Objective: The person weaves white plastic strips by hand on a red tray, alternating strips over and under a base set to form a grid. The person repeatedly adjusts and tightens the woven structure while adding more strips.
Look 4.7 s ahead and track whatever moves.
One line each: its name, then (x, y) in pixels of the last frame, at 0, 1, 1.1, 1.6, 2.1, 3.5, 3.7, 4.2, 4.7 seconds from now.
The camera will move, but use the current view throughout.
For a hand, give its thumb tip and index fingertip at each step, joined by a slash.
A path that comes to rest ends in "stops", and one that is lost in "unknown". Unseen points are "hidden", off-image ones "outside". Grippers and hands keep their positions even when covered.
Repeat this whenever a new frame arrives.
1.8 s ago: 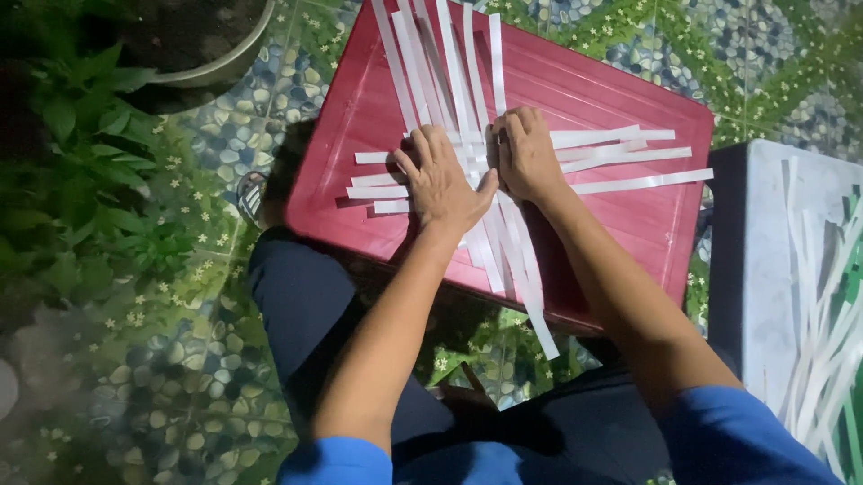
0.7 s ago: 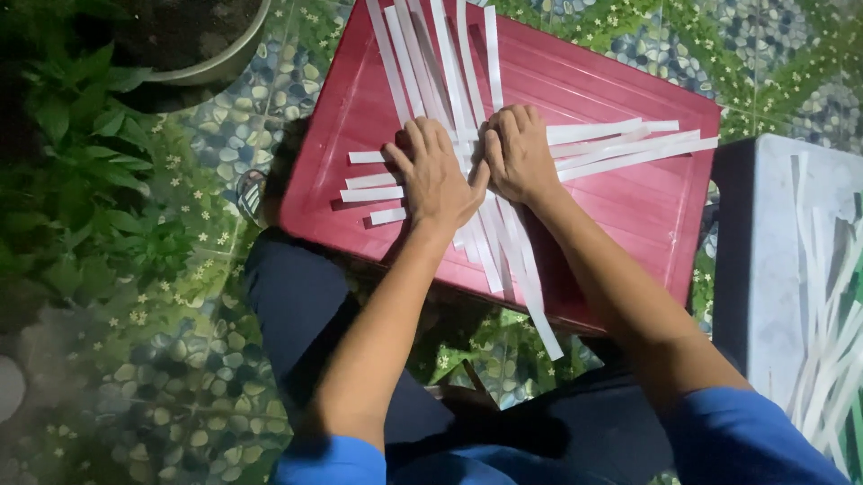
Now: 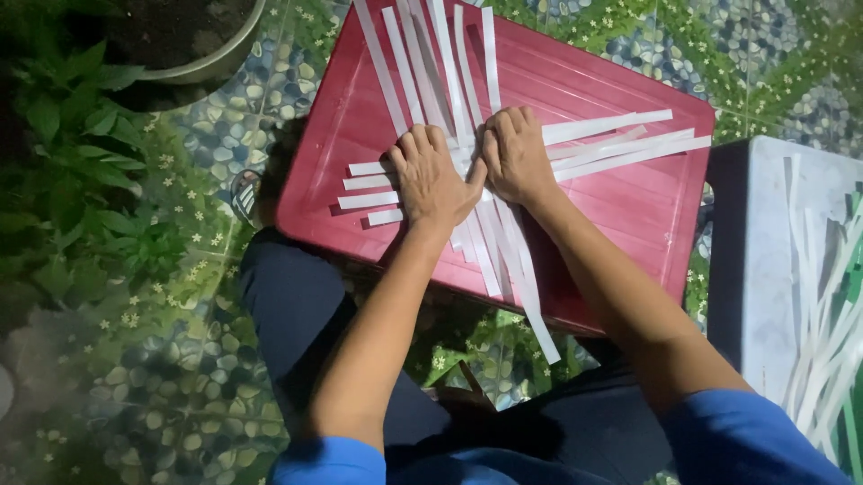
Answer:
woven white plastic strips: (471, 164) (470, 164) (469, 164) (468, 165) (474, 167) (515, 193) stops
left hand: (484, 163)/(434, 134) (475, 162)/(447, 131) (474, 162)/(447, 134) (472, 157)/(448, 144) (476, 150)/(453, 144) (515, 185)/(535, 154) (513, 184)/(532, 160) (517, 185)/(534, 158) (509, 183)/(522, 157)
right hand: (485, 134)/(487, 135) (473, 150)/(472, 135) (470, 151)/(474, 138) (471, 148)/(475, 140) (483, 146)/(479, 139) (635, 196)/(648, 186) (642, 206)/(649, 197) (629, 198)/(626, 188) (611, 195)/(594, 180)

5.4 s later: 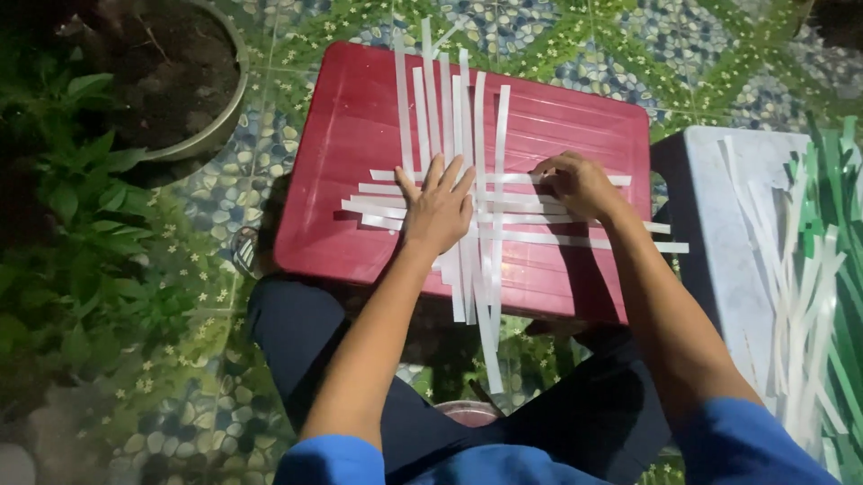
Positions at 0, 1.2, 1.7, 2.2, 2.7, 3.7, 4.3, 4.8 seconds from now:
right hand: (547, 184)/(531, 174) (497, 254)/(494, 169) (491, 250)/(483, 163) (494, 249)/(484, 167) (496, 236)/(480, 170) (496, 243)/(487, 161) (493, 246)/(484, 149) (496, 244)/(480, 147)

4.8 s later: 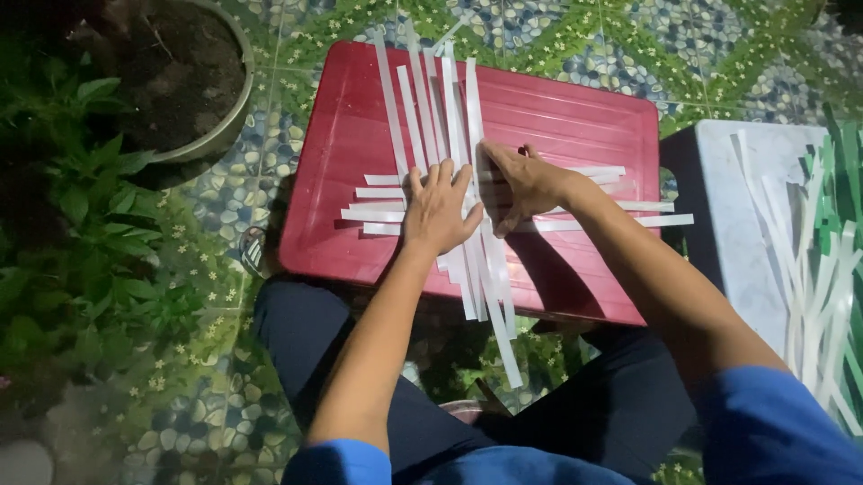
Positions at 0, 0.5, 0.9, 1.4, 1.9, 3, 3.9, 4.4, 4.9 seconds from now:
woven white plastic strips: (479, 201) (477, 201) (474, 203) (472, 206) (464, 208) (455, 208) (451, 214) (470, 211) (476, 212)
left hand: (481, 206)/(468, 172) (476, 208)/(464, 172) (474, 210)/(464, 180) (479, 229)/(468, 184) (485, 226)/(464, 174) (398, 202)/(395, 178) (396, 204)/(396, 172) (419, 185)/(427, 154) (426, 184)/(439, 155)
right hand: (501, 243)/(484, 144) (502, 240)/(474, 159) (496, 234)/(466, 169) (487, 221)/(462, 178) (494, 224)/(473, 180) (403, 273)/(393, 168) (415, 269)/(396, 174) (421, 255)/(426, 162) (421, 242)/(439, 154)

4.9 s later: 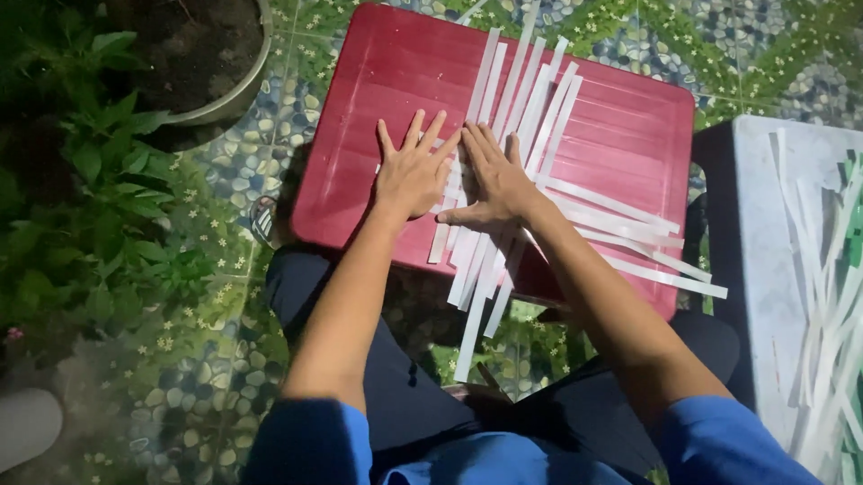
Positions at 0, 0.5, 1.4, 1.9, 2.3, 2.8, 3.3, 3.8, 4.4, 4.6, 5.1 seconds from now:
left hand: (447, 163)/(462, 133) (461, 159)/(466, 128) stops
right hand: (438, 223)/(463, 132) (443, 227)/(467, 135) (462, 225)/(482, 133) (469, 224)/(486, 135) (484, 228)/(505, 135) (481, 224)/(501, 134) (494, 230)/(511, 146) (518, 243)/(528, 165) (504, 232)/(525, 151) (503, 230)/(521, 149) (519, 238)/(534, 152)

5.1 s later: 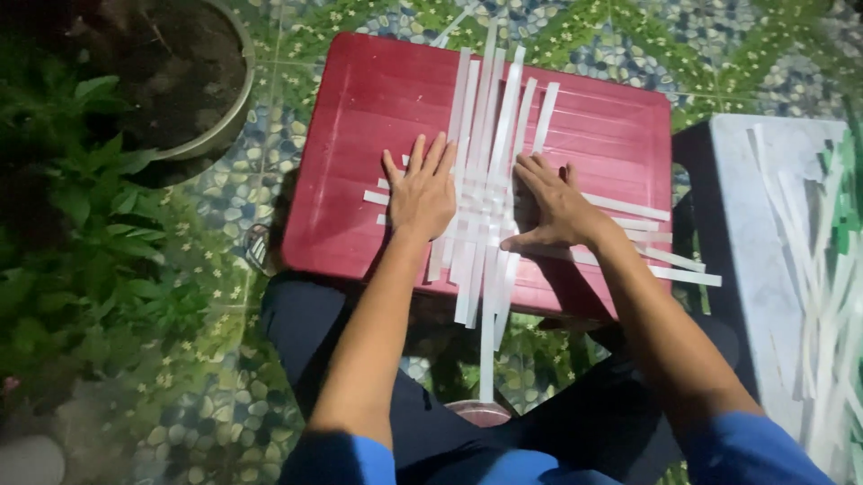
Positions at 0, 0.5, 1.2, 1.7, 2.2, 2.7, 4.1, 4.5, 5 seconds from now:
left hand: (448, 178)/(454, 144) (447, 178)/(453, 145) (447, 178)/(453, 145) (447, 178)/(453, 147) (435, 175)/(443, 153) (487, 211)/(481, 170) (481, 242)/(462, 170) (486, 247)/(463, 178) (480, 243)/(463, 172)
right hand: (507, 253)/(515, 167) (519, 252)/(530, 167) (523, 266)/(527, 175) (516, 264)/(527, 175) (491, 261)/(491, 184) (502, 221)/(487, 178) (502, 195)/(492, 185) (505, 200)/(497, 190) (508, 199)/(500, 193)

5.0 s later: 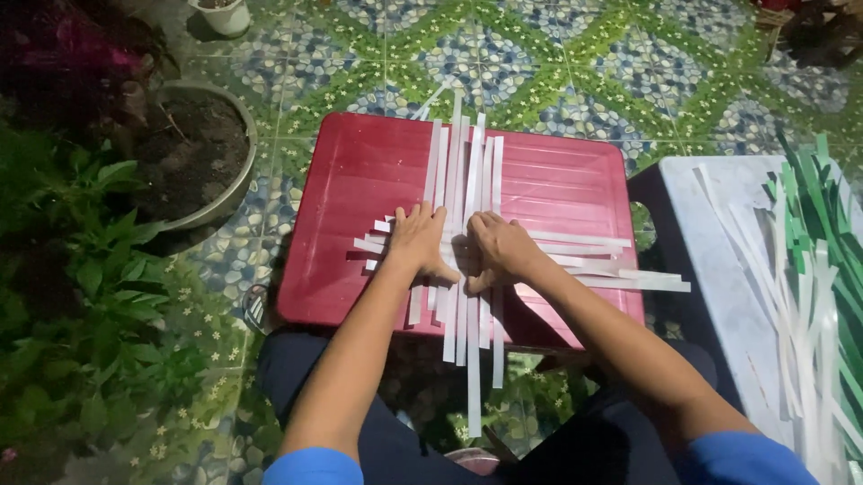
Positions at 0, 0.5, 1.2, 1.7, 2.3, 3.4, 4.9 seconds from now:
left hand: (460, 284)/(441, 221) (460, 285)/(439, 223) (461, 282)/(439, 221) (460, 282)/(441, 222) (402, 241)/(406, 208) unknown
right hand: (479, 242)/(473, 237) (476, 245)/(472, 240) (475, 246)/(474, 243) (476, 250)/(478, 241) (412, 303)/(413, 218) (416, 308)/(427, 227) (440, 289)/(438, 227)

